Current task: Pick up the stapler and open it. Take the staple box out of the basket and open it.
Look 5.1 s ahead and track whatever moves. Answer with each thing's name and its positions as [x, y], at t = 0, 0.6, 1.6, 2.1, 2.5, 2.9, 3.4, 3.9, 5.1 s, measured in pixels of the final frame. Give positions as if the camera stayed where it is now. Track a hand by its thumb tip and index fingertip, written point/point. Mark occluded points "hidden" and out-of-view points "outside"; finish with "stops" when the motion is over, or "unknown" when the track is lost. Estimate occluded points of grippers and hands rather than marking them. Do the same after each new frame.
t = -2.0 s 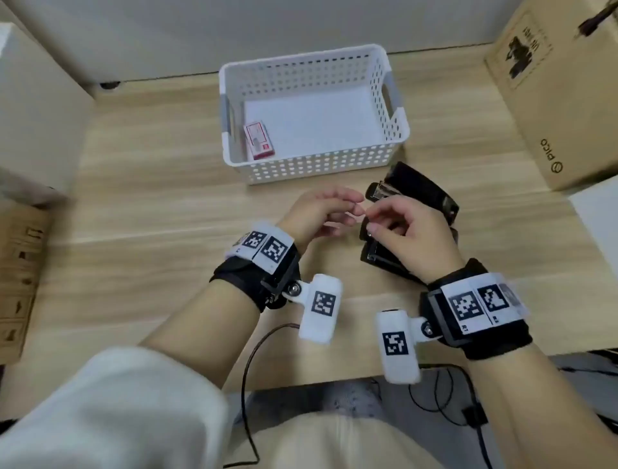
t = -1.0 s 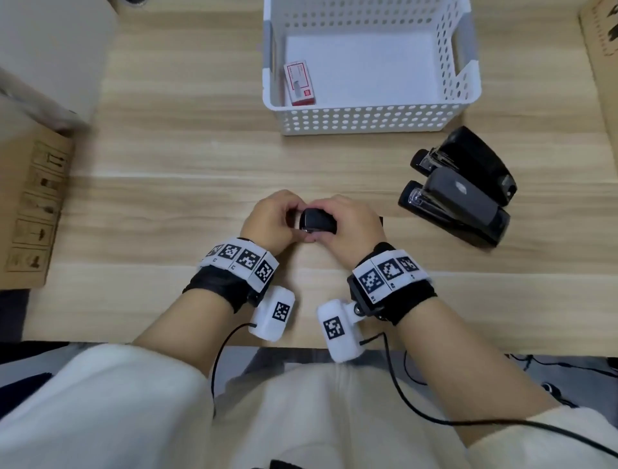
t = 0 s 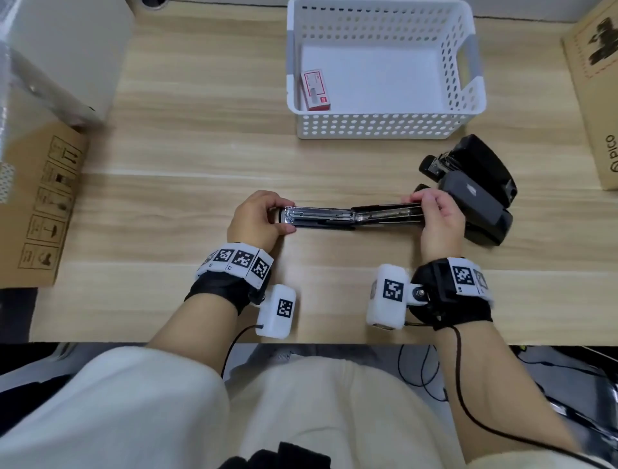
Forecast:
slim black stapler: [351, 217] [329, 207] [347, 191] [321, 203] [335, 201] stops
red and white staple box: [316, 90] [316, 90] [322, 59] [280, 112] [279, 168] [296, 176] [303, 174] [308, 179] [301, 150]
left hand: [296, 229]/[295, 203] [297, 222]/[296, 196] [299, 214]/[297, 187] [290, 216]/[295, 188] [268, 189]/[263, 141] [284, 181]/[275, 156] [297, 201]/[291, 165] [299, 208]/[290, 172] [277, 154]/[272, 137]
right hand: [422, 197]/[406, 200] [357, 124]/[344, 115] [333, 85]/[316, 81] [293, 144]/[271, 115] [293, 194]/[273, 170] [308, 201]/[311, 158] [324, 178]/[326, 171] [326, 176]/[322, 176] [325, 148]/[335, 155]

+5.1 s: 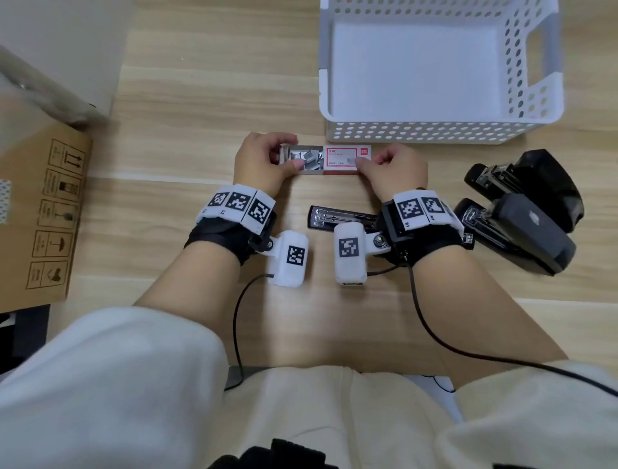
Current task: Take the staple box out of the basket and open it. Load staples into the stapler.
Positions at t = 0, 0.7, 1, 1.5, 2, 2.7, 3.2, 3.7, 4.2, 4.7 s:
slim black stapler: [367, 221] [383, 225] stops
short strip of staples: hidden hidden hidden hidden hidden [319, 197] [329, 215] stops
left hand: [302, 160]/[296, 138] [293, 158]/[306, 157] [292, 157]/[305, 155] [301, 158]/[303, 156] [310, 192]/[323, 177] [325, 211]/[328, 187] [335, 221]/[340, 192] [331, 228]/[335, 192] [300, 163]/[301, 154] [298, 163]/[294, 150]
right hand: [358, 154]/[369, 163] [352, 238]/[352, 211] [349, 231]/[347, 211] stops

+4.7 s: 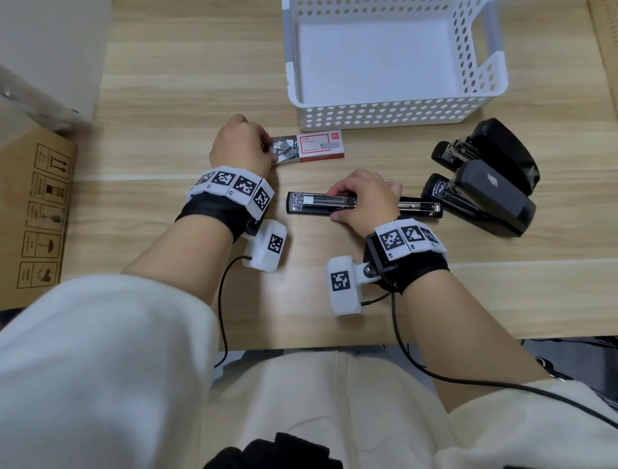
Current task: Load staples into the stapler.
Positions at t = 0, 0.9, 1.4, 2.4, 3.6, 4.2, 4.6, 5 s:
short strip of staples: hidden hidden [285, 149] hidden [320, 199] [319, 198] hidden hidden
left hand: [275, 153]/[270, 141] [270, 132]/[275, 142] [280, 146]/[278, 149] [263, 146]/[255, 138] [326, 205]/[322, 192] [324, 205]/[320, 191] [331, 197]/[324, 184] [321, 199]/[316, 180]

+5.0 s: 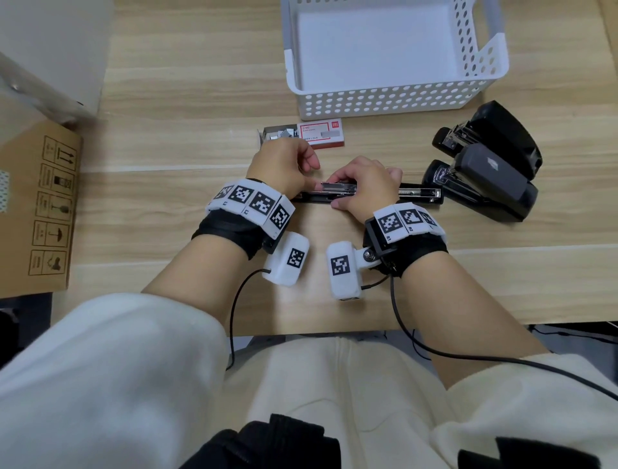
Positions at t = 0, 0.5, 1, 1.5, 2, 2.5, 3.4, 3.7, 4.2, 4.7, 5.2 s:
short strip of staples: hidden hidden hidden hidden hidden [298, 157] [316, 187] [315, 188] hidden hidden hidden
left hand: [322, 187]/[316, 168] [306, 187]/[295, 174] [275, 142]/[279, 130] [276, 138]/[270, 137] [282, 141]/[276, 152] [292, 162]/[298, 148] [323, 192]/[322, 175] [322, 193]/[319, 176] [320, 206]/[324, 184] [319, 196]/[322, 183] [282, 138]/[284, 131]

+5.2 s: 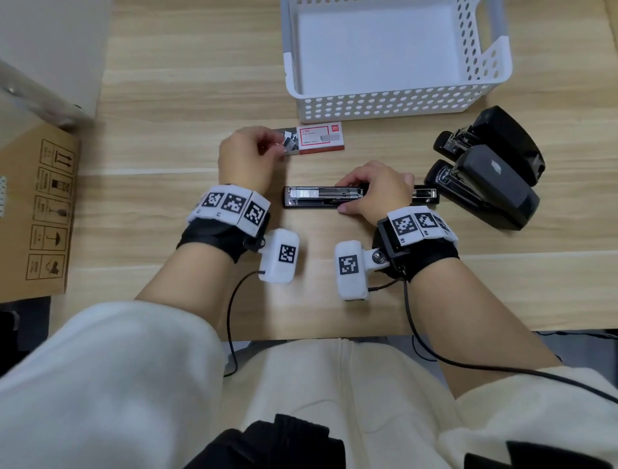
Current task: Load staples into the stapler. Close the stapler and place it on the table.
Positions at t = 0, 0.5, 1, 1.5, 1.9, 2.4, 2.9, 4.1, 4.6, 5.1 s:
slim black stapler: [359, 195] [361, 195] [359, 195] [358, 195] [357, 196] [358, 196] [360, 194] [363, 197] [352, 199] [346, 200]
short strip of staples: hidden hidden hidden hidden hidden [310, 154] [324, 190] hidden hidden hidden
left hand: [281, 142]/[283, 135] [273, 143]/[281, 131] [281, 133]/[287, 128] [278, 136]/[275, 137] [296, 148]/[299, 131] [318, 160]/[322, 141] [331, 195]/[331, 176] [326, 191]/[328, 175] [310, 204]/[313, 184] [299, 202]/[299, 182]
right hand: [334, 205]/[336, 183] [334, 203]/[336, 181] [334, 201]/[336, 179] [333, 201]/[336, 179] [332, 204]/[334, 182] [332, 202]/[335, 181] [332, 203]/[335, 180] [345, 204]/[347, 181] [371, 205]/[377, 180] [359, 213]/[387, 183]

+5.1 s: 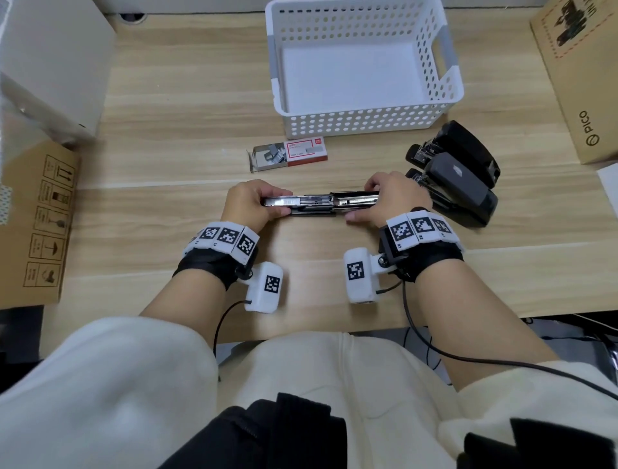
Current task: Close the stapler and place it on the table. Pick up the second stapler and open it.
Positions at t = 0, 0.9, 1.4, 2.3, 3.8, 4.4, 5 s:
slim black stapler: [330, 203] [296, 192] [266, 199] [192, 193] stops
gray-topped stapler: [455, 190] [455, 190] [455, 190] [455, 190] [340, 201] [321, 196] [353, 198]
left hand: [288, 209]/[287, 190] [289, 205]/[282, 192] [252, 209]/[247, 181] [203, 197]/[186, 177] [325, 228]/[317, 201] [288, 228]/[286, 197] [290, 229]/[288, 193]
right hand: [343, 215]/[367, 189] [301, 204]/[289, 174] [292, 221]/[285, 194] [255, 204]/[242, 188] [341, 219]/[338, 186] [307, 190]/[325, 169] [417, 163]/[432, 155]

